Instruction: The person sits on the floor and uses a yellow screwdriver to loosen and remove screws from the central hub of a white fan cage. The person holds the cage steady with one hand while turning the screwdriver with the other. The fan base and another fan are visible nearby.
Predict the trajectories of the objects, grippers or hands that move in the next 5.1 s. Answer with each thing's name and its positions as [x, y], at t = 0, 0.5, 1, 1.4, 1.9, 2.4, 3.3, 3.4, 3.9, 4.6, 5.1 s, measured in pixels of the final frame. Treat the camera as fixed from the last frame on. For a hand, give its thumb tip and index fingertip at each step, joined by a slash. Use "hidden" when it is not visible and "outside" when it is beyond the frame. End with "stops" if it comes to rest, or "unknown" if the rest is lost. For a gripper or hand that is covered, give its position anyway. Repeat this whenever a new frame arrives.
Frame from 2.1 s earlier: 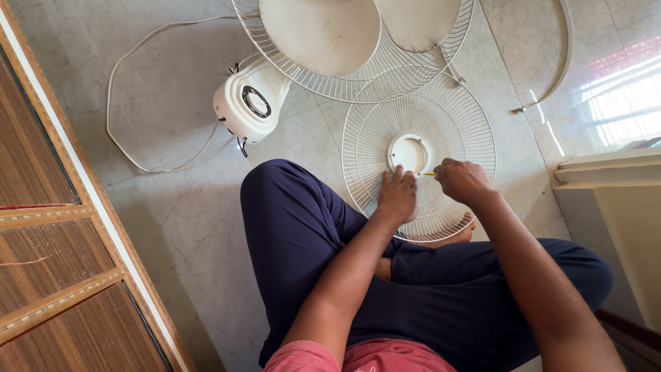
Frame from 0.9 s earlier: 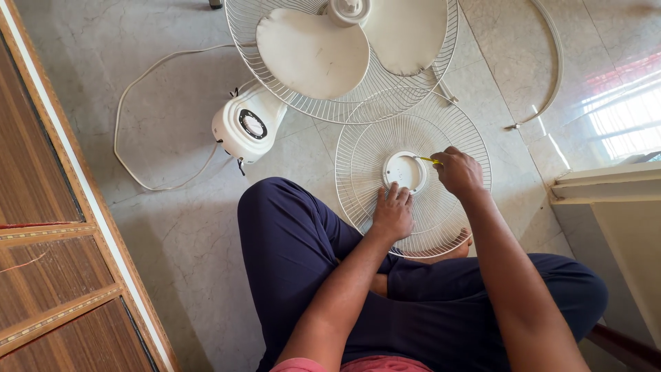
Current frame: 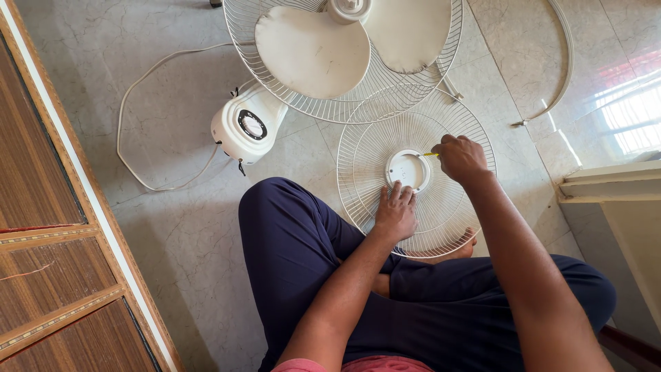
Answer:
yellow screwdriver: [433, 154] [431, 151] [430, 154] [428, 153] [426, 152] [433, 151] [430, 154] [429, 153] [429, 153] [429, 154] [442, 177]
right hand: [441, 156]/[433, 153] [443, 152]/[432, 150] [440, 157]/[434, 154] [436, 157]/[435, 156] [433, 153]/[437, 157] [434, 158]/[438, 153] [428, 157]/[437, 157] [428, 157]/[437, 157] [429, 157]/[436, 154] [425, 156]/[435, 156] [442, 183]/[443, 177]

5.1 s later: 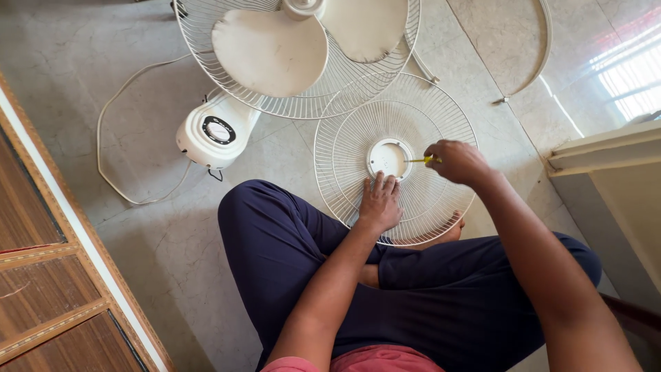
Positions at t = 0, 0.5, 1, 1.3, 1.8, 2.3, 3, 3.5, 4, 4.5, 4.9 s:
yellow screwdriver: [428, 159] [419, 175] [418, 177] [414, 175] [413, 175] [417, 172] [420, 174] [417, 174] [415, 176] [416, 143] [414, 142]
right hand: [428, 166]/[429, 159] [424, 179]/[422, 174] [419, 181]/[427, 182] [417, 179]/[424, 180] [415, 178]/[423, 182] [414, 172]/[426, 174] [419, 180]/[421, 174] [417, 180]/[421, 176] [415, 180]/[421, 178] [418, 147]/[418, 141] [418, 147]/[417, 141]

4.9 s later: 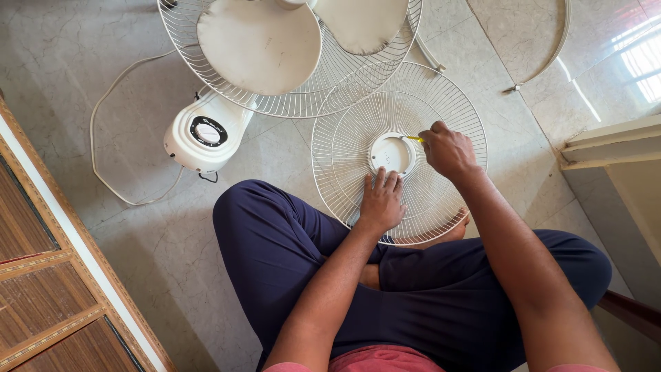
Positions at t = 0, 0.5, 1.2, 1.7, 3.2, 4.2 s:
yellow screwdriver: [418, 138] [414, 136] [411, 132] [491, 126] [382, 246] [612, 231]
white wire fan cage with central hub: [393, 155] [393, 154] [392, 153] [397, 164] [420, 169] [536, 229]
left hand: [405, 207]/[399, 176] [405, 207]/[399, 175] [405, 205]/[400, 173] [388, 182]/[370, 154] [360, 195]/[356, 186] [409, 270]/[396, 257]
right hand: [422, 144]/[422, 137] [425, 140]/[415, 136] [422, 134]/[413, 129] [475, 134]/[495, 142] [382, 254]/[392, 245] [584, 249]/[594, 238]

